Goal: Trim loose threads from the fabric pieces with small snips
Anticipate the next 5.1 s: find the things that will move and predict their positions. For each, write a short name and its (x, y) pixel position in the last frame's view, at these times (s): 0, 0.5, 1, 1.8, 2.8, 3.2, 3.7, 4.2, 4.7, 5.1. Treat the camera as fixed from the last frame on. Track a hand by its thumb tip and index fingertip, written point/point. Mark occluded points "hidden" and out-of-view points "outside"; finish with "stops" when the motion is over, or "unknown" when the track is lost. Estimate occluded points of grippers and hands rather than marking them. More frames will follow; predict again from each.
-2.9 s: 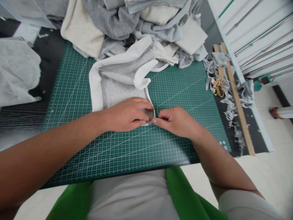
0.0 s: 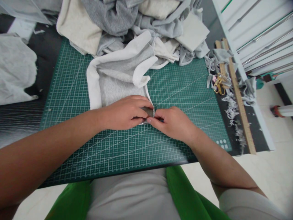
left hand: (147, 120)/(149, 122) (147, 120)/(151, 122) (146, 118)/(150, 122) (143, 119)/(148, 123) (141, 119)/(146, 120) (138, 121)/(143, 119) (138, 121)/(142, 120) stops
right hand: (148, 118)/(156, 124) (148, 118)/(156, 122) (146, 119)/(155, 122) (145, 119)/(154, 123) (142, 119)/(151, 120) (142, 119)/(151, 122) (141, 120)/(151, 121) (140, 120)/(150, 122) (138, 120)/(148, 118) (139, 120)/(149, 118)

